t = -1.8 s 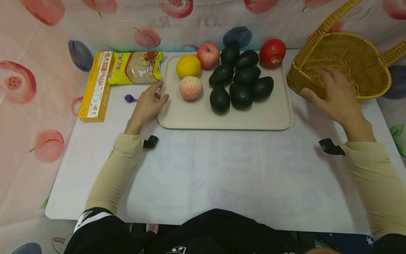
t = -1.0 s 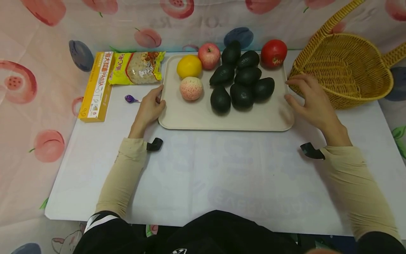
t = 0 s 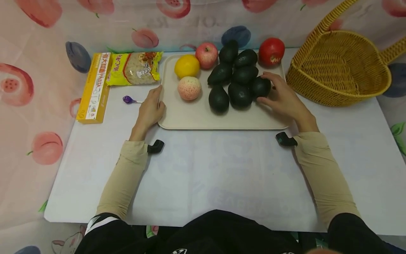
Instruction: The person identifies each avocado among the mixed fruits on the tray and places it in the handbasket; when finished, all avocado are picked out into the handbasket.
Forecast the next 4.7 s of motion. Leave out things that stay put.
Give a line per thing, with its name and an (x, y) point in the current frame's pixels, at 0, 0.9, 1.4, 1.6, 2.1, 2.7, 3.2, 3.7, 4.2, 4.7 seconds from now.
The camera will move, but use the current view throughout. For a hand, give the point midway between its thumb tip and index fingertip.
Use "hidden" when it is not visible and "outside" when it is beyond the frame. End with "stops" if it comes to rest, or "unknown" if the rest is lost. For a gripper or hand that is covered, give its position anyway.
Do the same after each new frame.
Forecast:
dark green avocado: (261, 87) (268, 83) (286, 75) (292, 73) (303, 71) (318, 68) (326, 68) (324, 70) (317, 72) (314, 73)
right hand: (261, 89) (267, 83) (282, 75) (288, 72) (300, 67) (316, 64) (326, 63) (325, 65) (321, 66) (315, 73)

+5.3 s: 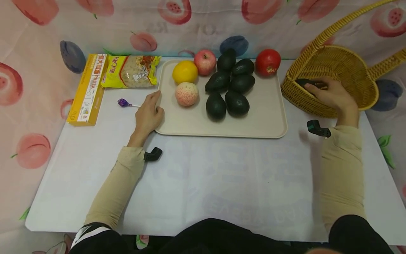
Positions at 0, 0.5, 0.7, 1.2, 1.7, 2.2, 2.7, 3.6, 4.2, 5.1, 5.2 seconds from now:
dark green avocado: (237, 104) (237, 104) (237, 104) (237, 104) (237, 104) (237, 104) (237, 104) (237, 103) (240, 103) (258, 94) (261, 93)
right hand: (311, 83) (312, 81) (313, 81) (313, 79) (305, 78) (291, 81) (266, 90) (237, 106) (239, 105) (256, 95) (259, 94)

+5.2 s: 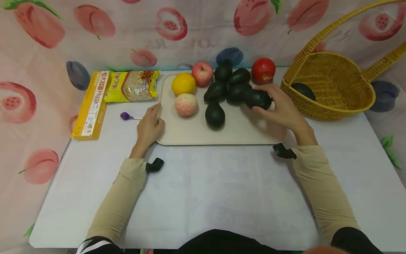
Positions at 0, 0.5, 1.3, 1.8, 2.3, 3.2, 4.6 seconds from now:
dark green avocado: (258, 99) (273, 92) (295, 88) (306, 87) (318, 86) (329, 91) (320, 98)
right hand: (255, 101) (272, 93) (295, 87) (307, 86) (321, 84) (330, 86) (326, 93)

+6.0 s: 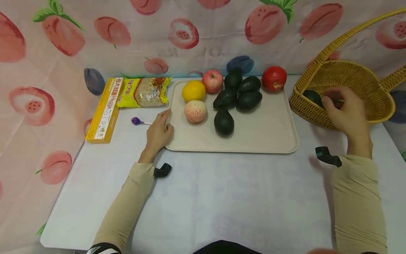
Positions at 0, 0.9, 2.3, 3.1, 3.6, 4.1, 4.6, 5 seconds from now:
dark green avocado: (224, 122) (224, 122) (224, 124) (234, 120) (248, 112) (262, 108) (280, 100) (302, 94)
right hand: (325, 94) (298, 97) (224, 128) (232, 120) (246, 113) (259, 108) (280, 101) (304, 95)

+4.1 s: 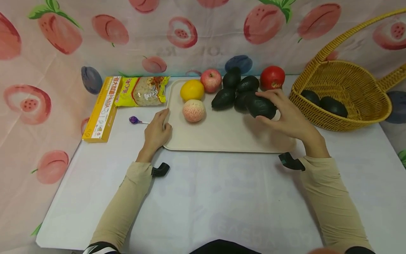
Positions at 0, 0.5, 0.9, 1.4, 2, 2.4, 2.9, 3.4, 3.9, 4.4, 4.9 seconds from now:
dark green avocado: (261, 107) (278, 100) (301, 94) (319, 95) (353, 90) (361, 96) (362, 101) (355, 105) (351, 108) stops
right hand: (257, 108) (279, 101) (303, 95) (321, 94) (355, 87) (364, 91) (366, 97) (357, 99) (355, 101) (355, 94) (339, 92)

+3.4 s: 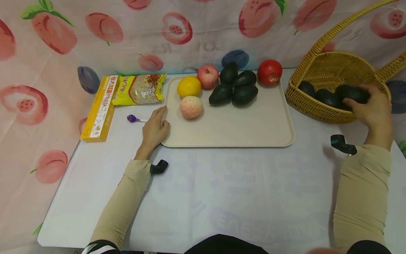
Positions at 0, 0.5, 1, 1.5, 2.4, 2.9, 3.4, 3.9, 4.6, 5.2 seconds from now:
dark green avocado: (245, 95) (245, 95) (245, 95) (245, 95) (245, 95) (245, 95) (245, 95) (245, 98) (250, 102) (269, 90)
right hand: (356, 90) (353, 92) (353, 86) (336, 84) (292, 92) (267, 96) (256, 96) (249, 100) (250, 100) (269, 89)

